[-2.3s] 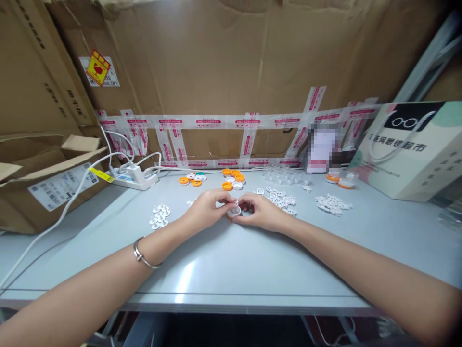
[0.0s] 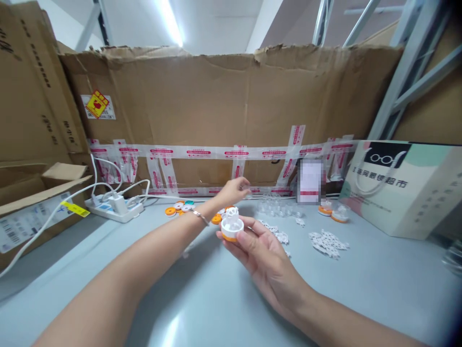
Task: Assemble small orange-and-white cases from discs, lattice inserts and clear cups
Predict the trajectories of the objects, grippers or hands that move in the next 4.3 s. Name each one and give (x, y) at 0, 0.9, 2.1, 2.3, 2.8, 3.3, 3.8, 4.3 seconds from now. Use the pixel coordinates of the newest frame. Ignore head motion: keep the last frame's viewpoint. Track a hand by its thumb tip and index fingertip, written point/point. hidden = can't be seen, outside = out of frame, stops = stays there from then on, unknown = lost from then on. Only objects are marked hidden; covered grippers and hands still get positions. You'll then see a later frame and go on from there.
orange-and-white case with lattice insert: (232, 229) (217, 254) (219, 232) (218, 236) (217, 240) (214, 240) (212, 251) (215, 255)
clear plastic cup: hidden (212, 229) (219, 212) (215, 218) (218, 221) (216, 223) (213, 238) (214, 250)
left hand: (250, 192)/(251, 186) (212, 235)/(216, 217) (221, 222)/(224, 199) (219, 227)/(217, 209) (216, 224)/(224, 209) (216, 221)/(220, 210) (216, 243)/(223, 228) (214, 257)/(224, 246)
right hand: (241, 233)/(234, 219) (223, 256)/(226, 241) (226, 237)/(233, 228) (222, 243)/(230, 233) (221, 243)/(228, 233) (221, 238)/(218, 230) (212, 251)/(213, 240) (213, 268)/(213, 257)

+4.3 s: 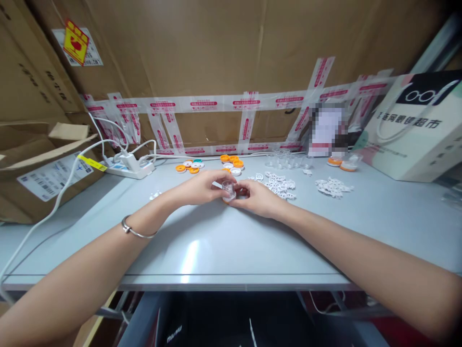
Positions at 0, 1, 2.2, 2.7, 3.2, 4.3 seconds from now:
orange-and-white case with lattice insert: (229, 196) (229, 198) (236, 170) (235, 157) (237, 163) (236, 161)
clear plastic cup: (229, 190) (229, 191) (237, 158) (232, 142) stops
left hand: (229, 195)/(238, 186) (231, 193)/(235, 193) (232, 171)/(235, 169) (233, 159)/(243, 163) (235, 165)/(243, 168) (241, 165)/(238, 164)
right hand: (228, 204)/(227, 197) (226, 203)/(236, 203) (234, 174)/(238, 166) (240, 164)/(239, 162) (243, 168)/(234, 159) (239, 171)/(248, 163)

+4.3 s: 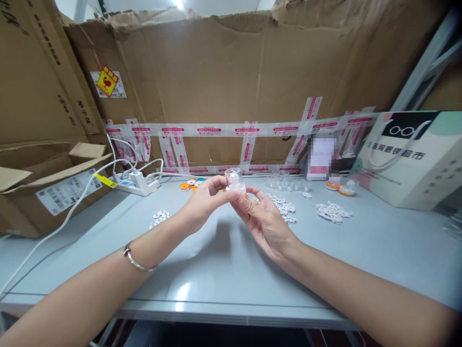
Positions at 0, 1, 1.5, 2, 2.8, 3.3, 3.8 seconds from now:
orange-and-white case with lattice insert: (237, 190) (235, 191) (242, 194) (365, 188) (340, 186) stops
clear plastic cup: (233, 177) (232, 179) (245, 184) (368, 180) (339, 180) stops
left hand: (241, 192)/(239, 190) (241, 190)/(234, 192) (244, 205)/(236, 189) (242, 199)/(242, 196) (228, 184)/(229, 185) (179, 174)/(181, 177) (165, 202)/(165, 201)
right hand: (239, 198)/(247, 189) (241, 194)/(244, 189) (241, 187)/(240, 185) (358, 182)/(365, 183) (331, 188)/(347, 181) (275, 182)/(278, 185) (270, 191)/(271, 197)

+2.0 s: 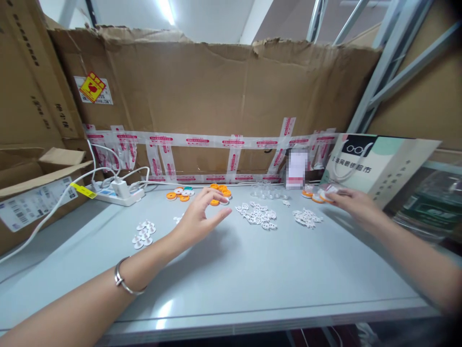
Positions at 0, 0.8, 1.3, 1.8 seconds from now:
orange-and-white case with lattice insert: (330, 197) (312, 195) (308, 197) (308, 197)
clear plastic cup: (331, 190) (311, 189) stops
left hand: (229, 209)/(229, 205) (217, 195)/(217, 195) (167, 183)/(169, 186) (151, 212)/(152, 211)
right hand: (324, 192)/(330, 193) (305, 196)/(317, 191) (258, 192)/(261, 195) (254, 200)/(255, 205)

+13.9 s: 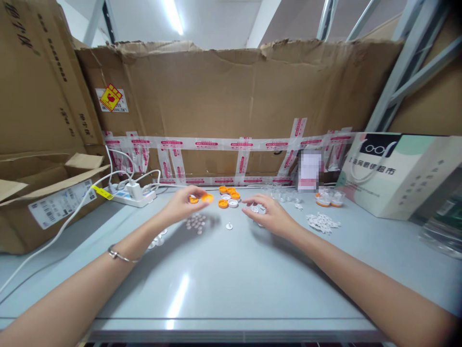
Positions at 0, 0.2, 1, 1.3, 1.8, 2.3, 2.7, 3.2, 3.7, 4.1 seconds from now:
orange disc: (206, 198) (229, 220) (228, 227) stops
left hand: (207, 201)/(204, 196) (232, 226)/(232, 217) (232, 231)/(229, 224) (232, 233)/(229, 225) (189, 203)/(188, 205) (153, 211)/(155, 211) (160, 214)/(161, 214) (161, 213)/(161, 215) (160, 210)/(160, 212) (162, 204)/(168, 203)
right hand: (244, 211)/(241, 205) (248, 211)/(242, 210) (237, 230)/(233, 229) (236, 231)/(233, 229) (239, 223)/(236, 223) (238, 225)/(234, 223) (238, 226)/(234, 225) (237, 227)/(233, 226) (239, 225)/(234, 223) (239, 225)/(234, 222)

